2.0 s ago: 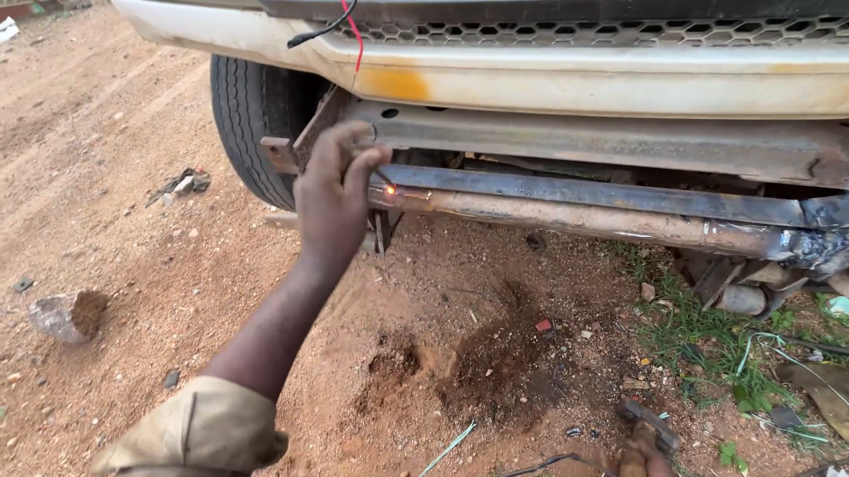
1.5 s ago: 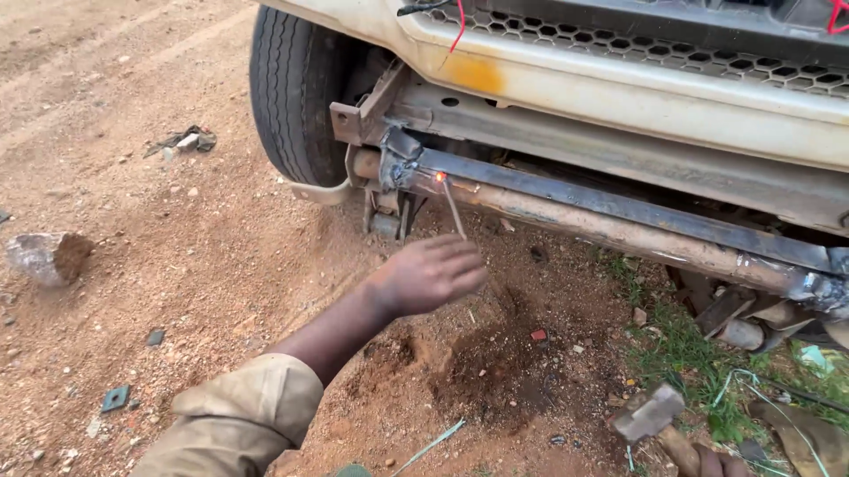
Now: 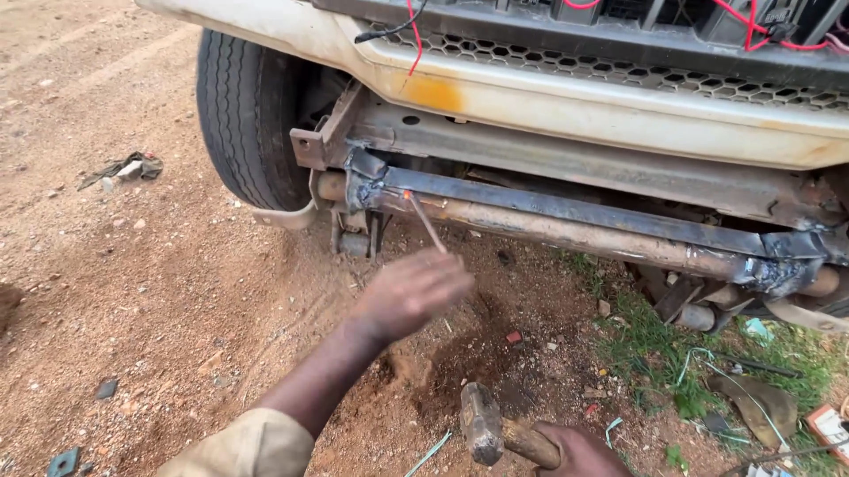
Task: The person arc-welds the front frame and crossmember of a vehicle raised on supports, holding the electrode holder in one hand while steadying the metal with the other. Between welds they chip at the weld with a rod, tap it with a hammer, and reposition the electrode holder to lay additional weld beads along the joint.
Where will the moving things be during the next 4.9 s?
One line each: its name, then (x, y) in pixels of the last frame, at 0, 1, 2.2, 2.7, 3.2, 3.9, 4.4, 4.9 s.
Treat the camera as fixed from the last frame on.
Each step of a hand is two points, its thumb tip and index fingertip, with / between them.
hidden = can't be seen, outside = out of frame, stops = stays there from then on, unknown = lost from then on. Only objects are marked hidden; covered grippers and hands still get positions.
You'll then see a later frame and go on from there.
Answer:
sledgehammer with wooden handle: (517, 439) (514, 461) (511, 459) (491, 437) (468, 434) (470, 332) (486, 442) (466, 429)
thin metal rod: (432, 231) (416, 244) (396, 236) (397, 240) (398, 237) (391, 228) (395, 242) (387, 247)
left hand: (436, 263)/(447, 264) (421, 290)/(433, 286) (401, 264)/(411, 266) (410, 273)/(417, 265) (408, 275)/(417, 263) (405, 262)/(409, 256) (403, 268)/(411, 264) (390, 286)/(397, 278)
right hand: (532, 473)/(527, 426) outside/(535, 447) (529, 476)/(529, 444) (481, 428)/(486, 391) (475, 442)/(475, 388) (471, 366)/(489, 356) (474, 433)/(482, 390) (467, 436)/(479, 392)

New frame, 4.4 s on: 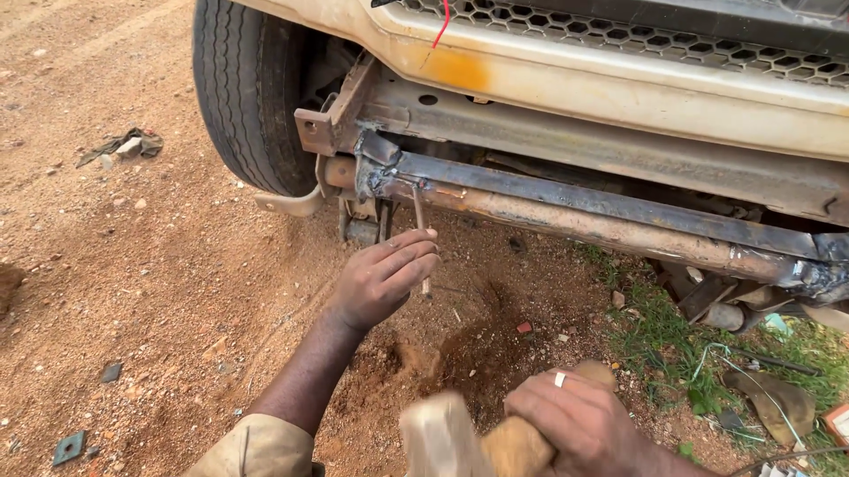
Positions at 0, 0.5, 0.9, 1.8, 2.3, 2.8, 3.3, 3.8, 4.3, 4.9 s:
sledgehammer with wooden handle: (511, 447) (485, 429) (535, 414) (586, 458) (573, 450) (573, 450) (555, 420) (556, 409) (475, 474) (455, 407)
thin metal rod: (422, 231) (409, 233) (347, 361) hidden hidden hidden hidden (391, 394) stops
blue steel chisel: hidden hidden hidden outside outside outside (457, 334) (399, 244) (391, 259) (396, 247)
left hand: (425, 258)/(433, 254) (409, 277)/(416, 269) (338, 378)/(352, 362) unknown
right hand: (502, 439)/(511, 394) (490, 439)/(502, 392) (556, 439)/(570, 415) outside outside unknown

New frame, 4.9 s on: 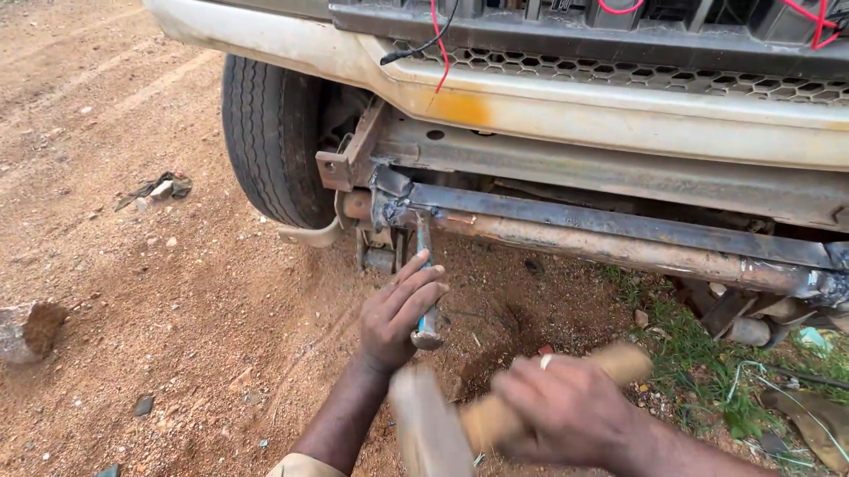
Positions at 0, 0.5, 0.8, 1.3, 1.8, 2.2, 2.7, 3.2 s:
sledgehammer with wooden handle: (487, 421) (488, 414) (600, 430) outside (583, 412) (505, 475) outside (530, 428)
blue steel chisel: (424, 272) (424, 277) (425, 278) (432, 285) (438, 279) (443, 283) (442, 282) (438, 329)
left hand: (436, 298)/(439, 285) (443, 302)/(440, 287) (441, 298)/(439, 289) (448, 302)/(445, 293) (452, 295)/(453, 282) (445, 295)/(450, 288) (450, 297)/(452, 288) (438, 341)/(440, 327)
right hand: (499, 445)/(498, 400) (496, 449)/(504, 402) outside/(510, 450) outside/(523, 448) outside/(540, 458) outside/(521, 432) (531, 474)/(529, 429) (545, 460)/(556, 440)

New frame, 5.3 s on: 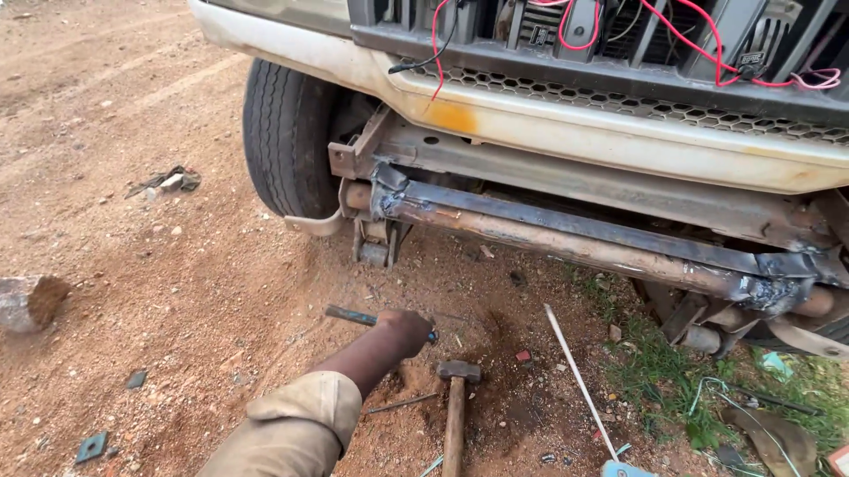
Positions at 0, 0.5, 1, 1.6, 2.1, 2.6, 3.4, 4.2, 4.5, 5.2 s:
blue steel chisel: (375, 321) (380, 326) (390, 337) (397, 326) (405, 334) (407, 338) (412, 345) (413, 344) (412, 348) (410, 352)
blue-tipped electrode holder with welding electrode: hidden (536, 371) (530, 346) (524, 345) (524, 354) (524, 351) (525, 348) (526, 345) (522, 350) (525, 338)
left hand: (418, 338)/(422, 332) (424, 341)/(433, 336) (429, 359)/(435, 354) (435, 359)/(437, 351) (448, 365)/(445, 355) (447, 368)/(441, 363) (451, 374)/(448, 370) (450, 377)/(451, 374) (448, 383)/(448, 376) (449, 387)/(448, 379)

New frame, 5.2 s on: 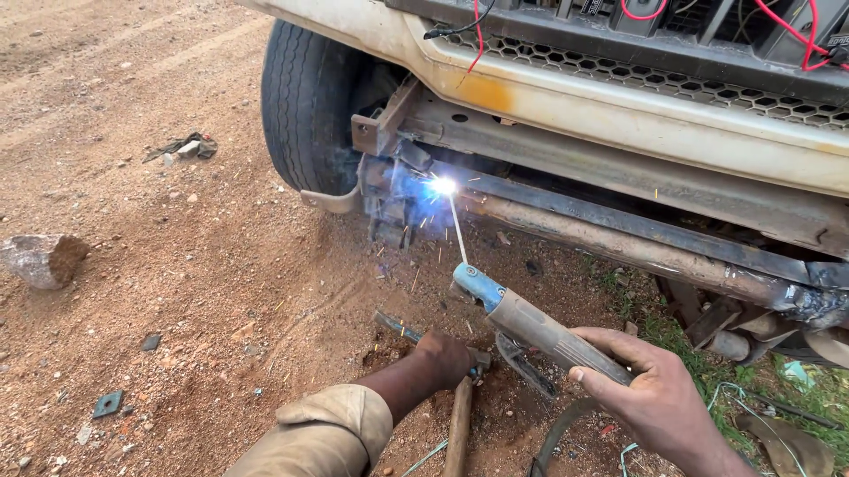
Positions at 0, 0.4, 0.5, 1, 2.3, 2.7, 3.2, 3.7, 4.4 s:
blue steel chisel: (415, 337) (413, 343) (413, 347) (408, 352) (407, 358) (407, 359) stops
blue-tipped electrode holder with welding electrode: (536, 330) (551, 294) (557, 284) (543, 296) (511, 297) (507, 298) (490, 293) stops
left hand: (454, 374)/(453, 365) (450, 381)/(453, 375) (449, 384)/(451, 378) (444, 392)/(448, 384) (442, 398)/(443, 393) (440, 402)/(443, 395) (441, 407)/(445, 402) stops
right hand: (567, 368)/(574, 337) (587, 342)/(572, 314) (592, 326)/(574, 306) (578, 333)/(563, 311) (546, 337)/(540, 309) (541, 339)/(538, 308) (520, 334)/(520, 304) stops

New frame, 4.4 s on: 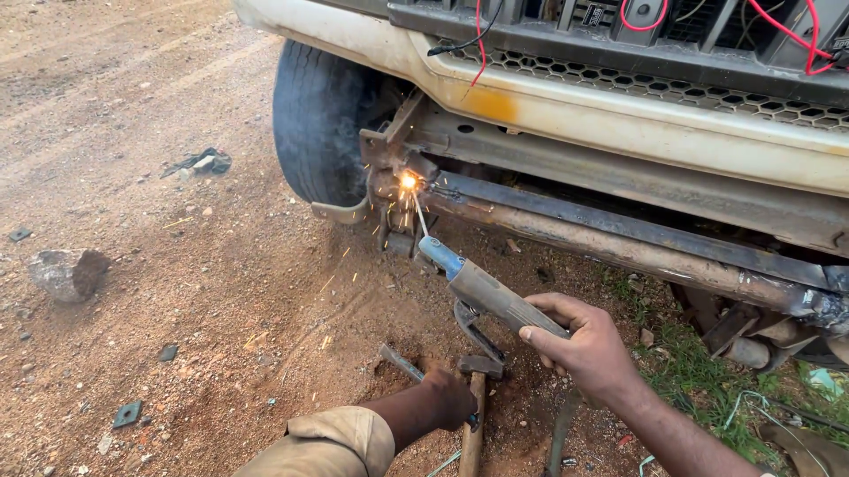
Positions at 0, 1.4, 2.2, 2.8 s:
blue-tipped electrode holder with welding electrode: (494, 297) (494, 290) (517, 281) (507, 287)
right hand: (525, 334)/(524, 309) (526, 330)/(524, 304) (549, 312)/(539, 296) (539, 320)/(537, 297)

